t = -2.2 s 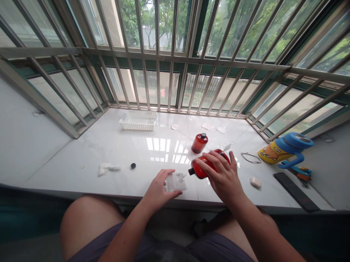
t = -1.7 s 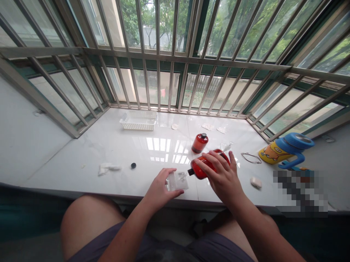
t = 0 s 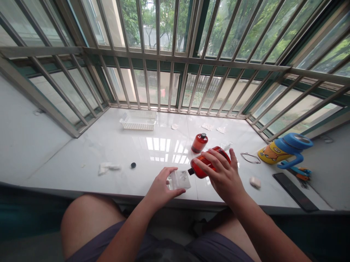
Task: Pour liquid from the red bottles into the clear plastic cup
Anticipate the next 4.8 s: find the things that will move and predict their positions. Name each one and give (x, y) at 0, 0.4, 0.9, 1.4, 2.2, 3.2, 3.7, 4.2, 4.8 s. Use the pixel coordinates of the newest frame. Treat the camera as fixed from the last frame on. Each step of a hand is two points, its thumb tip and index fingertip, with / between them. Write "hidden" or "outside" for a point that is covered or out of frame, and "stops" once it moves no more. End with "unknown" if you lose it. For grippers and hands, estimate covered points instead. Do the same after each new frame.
large red bottle: (208, 163) (208, 163) (207, 162) (206, 162) (205, 161) (189, 171) (182, 169) stops
clear square container: (179, 180) (179, 180) (180, 180) (179, 180) (179, 180) (162, 172) (159, 171) stops
black bottle cap: (133, 165) (133, 165) (133, 165) (133, 165) (133, 165) (133, 165) (133, 165) (150, 162) (188, 162)
left hand: (184, 191)/(179, 170) (184, 191)/(178, 170) (184, 191)/(179, 170) (184, 191)/(179, 170) (184, 191)/(179, 171) (165, 179)/(160, 163) (141, 168)/(139, 157) (151, 165)/(148, 158) (186, 179)/(179, 156)
right hand: (209, 167)/(196, 162) (210, 167)/(195, 162) (209, 167)/(194, 162) (206, 166)/(191, 163) (206, 167)/(190, 165) (183, 175)/(192, 161) (183, 178)/(197, 161) (189, 183)/(189, 174) (187, 166)/(185, 160)

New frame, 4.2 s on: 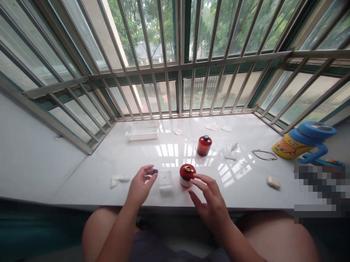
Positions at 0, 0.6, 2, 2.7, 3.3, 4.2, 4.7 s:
large red bottle: (187, 176) (186, 174) (187, 173) (190, 175) (245, 169) (248, 170) (248, 170)
black bottle cap: (155, 172) (190, 169) (188, 169) (190, 172) (254, 161) stops
white pump cap: (124, 180) (124, 180) (124, 180) (124, 180) (126, 178) (157, 169) (163, 176)
left hand: (156, 174)/(153, 167) (191, 187)/(182, 163) (192, 182)/(188, 161) (193, 189)/(189, 164) (127, 180)/(129, 173) (159, 173)/(153, 164) (169, 185)/(162, 167)
right hand: (194, 191)/(192, 181) (191, 173)/(188, 167) (196, 176)/(199, 174) (186, 177)/(189, 165) (238, 164)/(257, 154) (217, 179)/(224, 169) (185, 187)/(186, 177)

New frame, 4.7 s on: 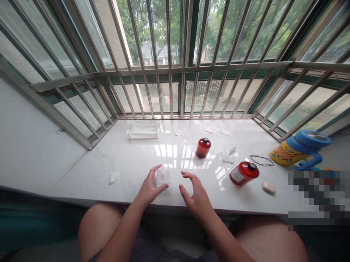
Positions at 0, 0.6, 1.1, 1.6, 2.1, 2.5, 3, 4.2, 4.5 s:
large red bottle: (244, 173) (244, 173) (244, 173) (244, 173) (244, 173) (244, 173) (245, 169) (208, 144) (223, 149)
small red bottle: (203, 148) (203, 148) (203, 148) (203, 148) (203, 148) (203, 148) (203, 148) (154, 152) (150, 153)
clear square container: (162, 178) (172, 180) (174, 179) (174, 178) (175, 177) (194, 171) (209, 177) stops
clear square container: (230, 155) (230, 155) (230, 155) (230, 155) (230, 155) (230, 155) (230, 155) (197, 150) (186, 150)
black bottle cap: (252, 166) (252, 166) (252, 166) (252, 166) (252, 166) (252, 166) (251, 162) (210, 137) (227, 140)
black bottle cap: (206, 140) (206, 140) (206, 140) (206, 140) (206, 140) (206, 140) (206, 140) (151, 147) (147, 147)
white pump cap: (161, 175) (171, 178) (173, 177) (173, 176) (174, 175) (193, 167) (213, 148) stops
left hand: (167, 184)/(161, 167) (178, 186)/(172, 171) (181, 186)/(174, 171) (180, 185)/(175, 171) (181, 183)/(175, 170) (203, 178)/(197, 167) (209, 157)/(197, 144) (159, 150)/(154, 145) (156, 150)/(151, 145)
right hand: (183, 187)/(184, 176) (179, 187)/(184, 177) (184, 197)/(188, 182) (181, 205)/(183, 190) (188, 203)/(190, 188) (240, 182)/(243, 174) (241, 168)/(240, 162) (206, 146)/(203, 144) (221, 149)/(218, 147)

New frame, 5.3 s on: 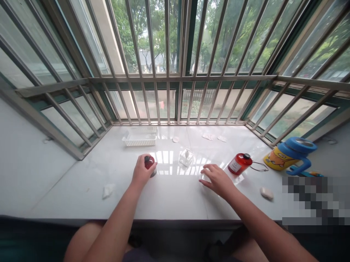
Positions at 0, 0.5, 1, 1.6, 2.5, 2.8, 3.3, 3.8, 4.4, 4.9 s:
small red bottle: (150, 164) (152, 168) (153, 172) (160, 173) (163, 174) stops
clear square container: (208, 177) (210, 159) stops
clear square container: (186, 158) (185, 158) (191, 186) (195, 185) stops
black bottle cap: (147, 159) (148, 162) (150, 167) (157, 167) stops
left hand: (155, 163)/(150, 157) (156, 167)/(152, 160) (159, 172)/(152, 164) (168, 174)/(159, 164) (168, 164)/(160, 164) (169, 165)/(161, 165) (169, 165)/(163, 167) (169, 165)/(161, 166) (166, 163)/(163, 166) (166, 163)/(159, 168)
right hand: (201, 179)/(200, 175) (182, 154)/(185, 150) (192, 183)/(193, 181) (191, 181)/(196, 178) stops

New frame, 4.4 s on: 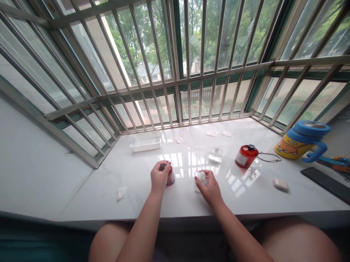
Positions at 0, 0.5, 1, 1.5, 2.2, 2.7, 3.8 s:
left hand: (170, 163)/(167, 165) (169, 163)/(163, 168) (172, 164)/(167, 165) (174, 169)/(167, 164) stops

